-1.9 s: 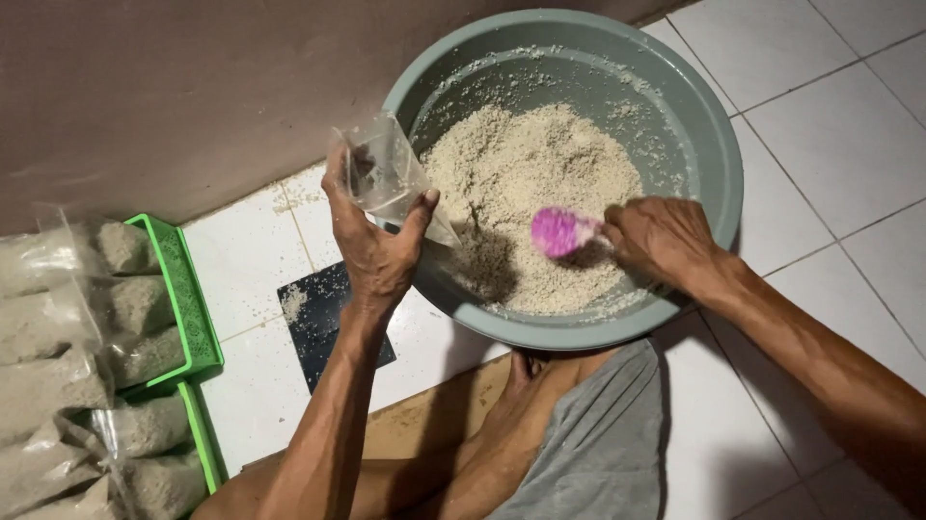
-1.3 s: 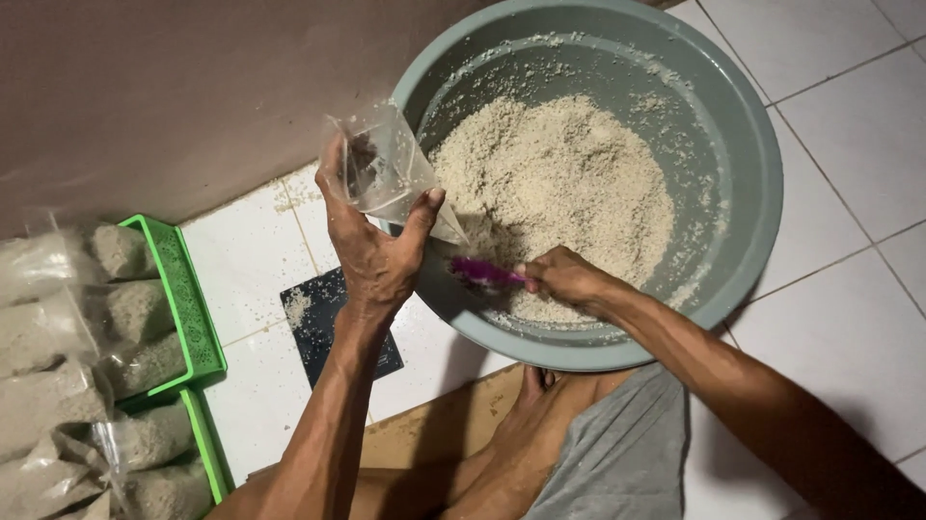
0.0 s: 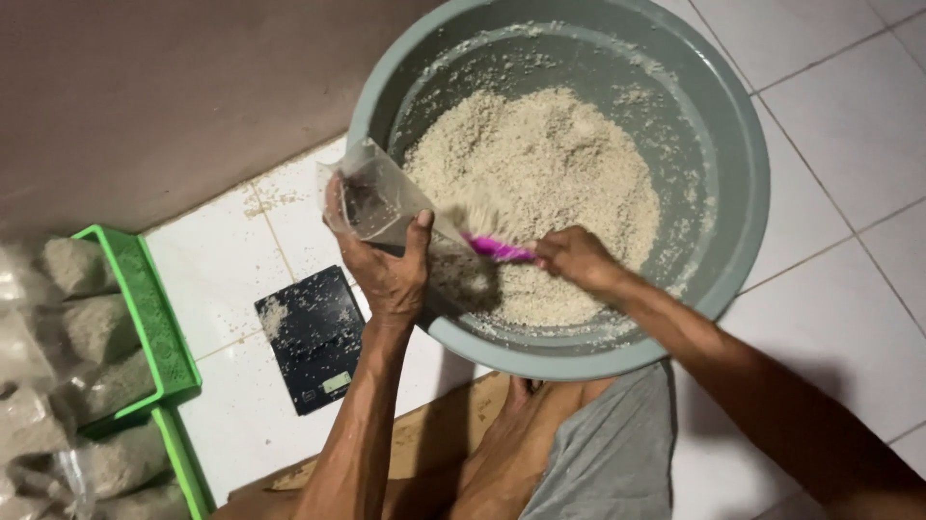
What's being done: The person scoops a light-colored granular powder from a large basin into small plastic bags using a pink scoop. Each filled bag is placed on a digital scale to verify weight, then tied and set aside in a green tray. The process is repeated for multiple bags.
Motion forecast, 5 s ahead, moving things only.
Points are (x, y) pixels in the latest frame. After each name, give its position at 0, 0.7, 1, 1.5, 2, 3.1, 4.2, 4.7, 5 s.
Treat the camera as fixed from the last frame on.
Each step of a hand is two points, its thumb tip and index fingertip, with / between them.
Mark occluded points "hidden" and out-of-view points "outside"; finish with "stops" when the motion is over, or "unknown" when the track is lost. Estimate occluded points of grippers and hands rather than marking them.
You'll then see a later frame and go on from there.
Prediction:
pink plastic scoop: (499, 250) (640, 277) (562, 307) (566, 247) (616, 221) (613, 183) (546, 184) (599, 176) (583, 195)
small clear plastic bag: (385, 207) (410, 206) (401, 204) (397, 204) (470, 226) (490, 223) stops
left hand: (431, 213)/(335, 174) (453, 215)/(360, 166) (452, 213)/(356, 168) (450, 220)/(351, 173) (514, 262)/(423, 188) (516, 264)/(445, 183) (510, 258)/(458, 193) (508, 253)/(449, 191) (508, 250)/(448, 186)
right hand: (534, 255)/(540, 275) (655, 257)/(680, 261) (584, 291)/(608, 301) (600, 242)/(612, 266) (661, 214)/(663, 233) (680, 181)/(680, 195) (615, 202)/(637, 193) (646, 192)/(656, 195) (612, 207)/(621, 215)

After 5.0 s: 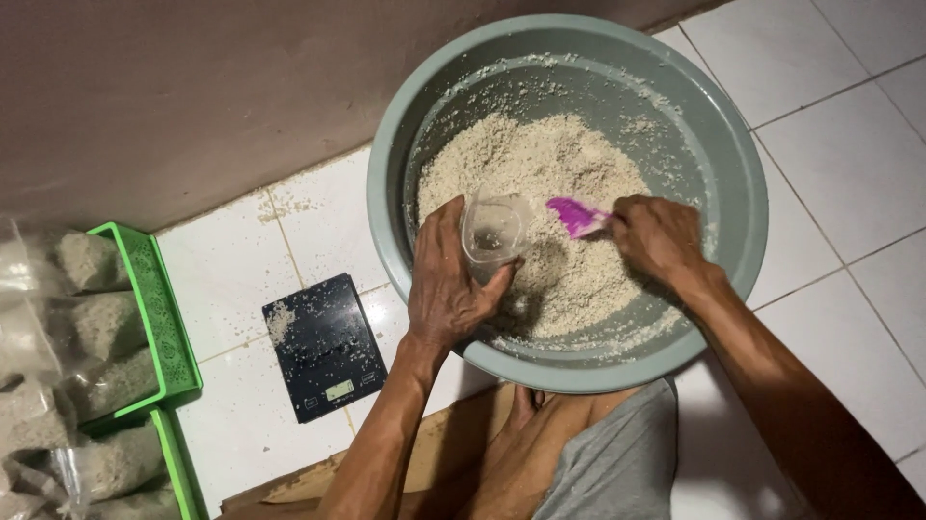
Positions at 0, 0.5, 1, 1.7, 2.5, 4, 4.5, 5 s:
pink plastic scoop: (583, 218) (574, 234) (596, 177) (490, 229) (611, 189) (575, 194) (520, 227) (585, 176)
right hand: (610, 230)/(618, 239) (601, 238)/(600, 243) (654, 184)/(661, 198) (615, 329)/(540, 257) (657, 190)/(666, 213) (640, 201)/(640, 202) (554, 230)/(584, 234) (622, 188)/(632, 190)

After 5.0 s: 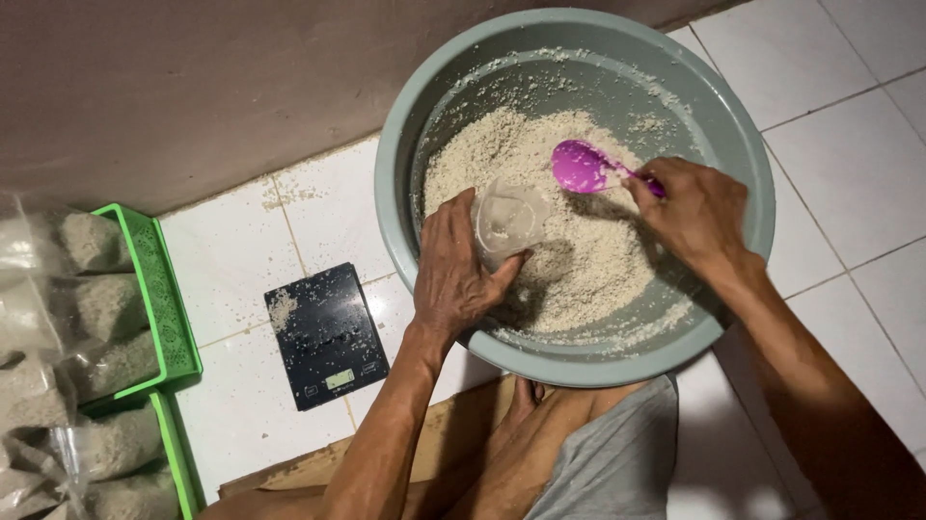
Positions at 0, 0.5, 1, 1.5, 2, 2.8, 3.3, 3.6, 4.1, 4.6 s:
pink plastic scoop: (595, 169) (558, 203) (570, 193) (605, 167) (524, 210) (591, 232) (556, 260) (606, 226) (554, 193) (555, 199)
right hand: (632, 182)/(642, 185) (563, 214)/(566, 217) (598, 212)/(594, 211) (665, 177)/(661, 184) (564, 233)/(578, 229) (628, 239)/(632, 249) (582, 263)/(580, 274) (651, 232)/(647, 234) (597, 192)/(608, 192) (611, 198)/(616, 202)

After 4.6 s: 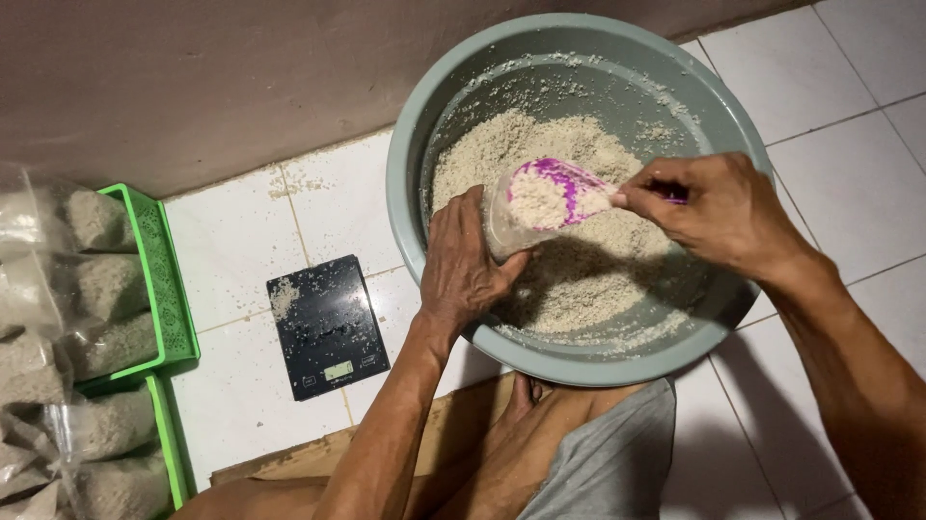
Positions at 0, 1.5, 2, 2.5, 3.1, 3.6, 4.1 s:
pink plastic scoop: (570, 194) hidden (591, 220) stops
small clear plastic bag: (512, 221) (507, 213) (555, 201) (567, 225) (589, 270) (597, 277) (609, 265)
left hand: (530, 249)/(481, 188) (528, 249)/(482, 181) (571, 263)/(517, 190) (572, 294)/(524, 219) (538, 269)/(511, 224) (544, 274)/(529, 222) (612, 319)/(550, 225)
right hand: (624, 195)/(628, 200) (526, 229)/(527, 234) (593, 170)/(602, 184) (606, 224)/(598, 231) (637, 263)/(614, 274) (651, 269)/(630, 281) (649, 267)/(654, 275)

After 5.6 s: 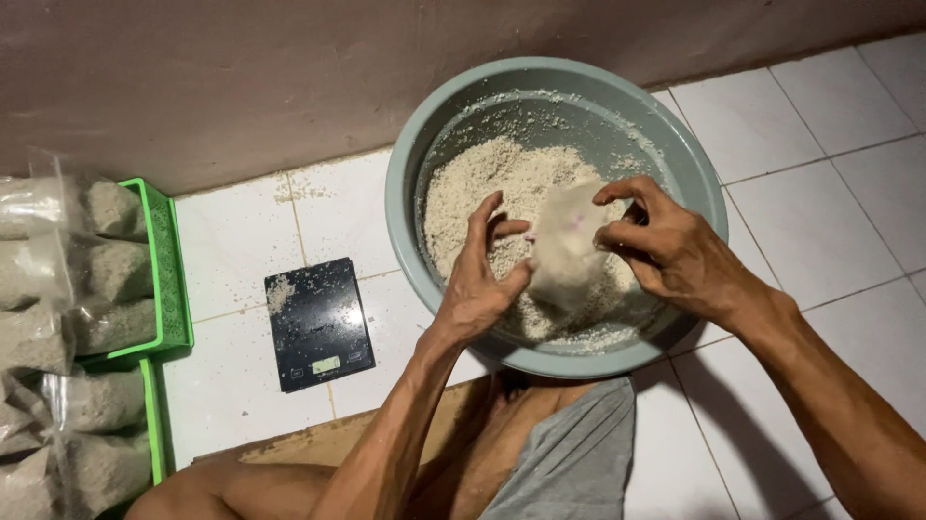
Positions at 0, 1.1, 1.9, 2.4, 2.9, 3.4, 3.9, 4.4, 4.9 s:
small clear plastic bag: (567, 248) (351, 281) (298, 299) stops
left hand: (528, 265)/(500, 197) (397, 302)/(329, 284) (321, 308)/(274, 298) (325, 304)/(270, 294) (312, 320)/(246, 307) (184, 376)/(169, 374) (220, 365)/(204, 363) (226, 360)/(210, 359) (226, 360)/(214, 360)
right hand: (613, 239)/(610, 251) (380, 288)/(368, 284) (321, 305)/(319, 313) (332, 302)/(319, 305) (340, 299)/(318, 264) (510, 267)/(508, 253) (498, 276)/(504, 279) (479, 283)/(484, 277) (571, 283)/(564, 235)

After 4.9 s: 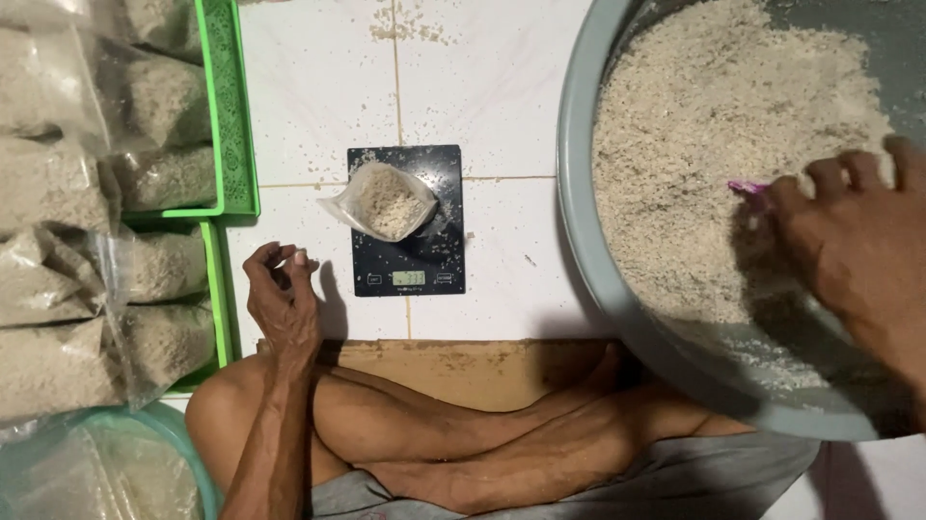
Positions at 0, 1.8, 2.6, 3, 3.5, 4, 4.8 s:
pink plastic scoop: (752, 189) (808, 195) (471, 162) (408, 183) (397, 193) (421, 182) (519, 175)
right hand: (764, 268)/(787, 194) (821, 228)/(811, 240) (564, 183)/(564, 172) (487, 193)/(508, 184) (463, 201)/(488, 195) (502, 195)/(515, 185) (576, 206)/(582, 210)

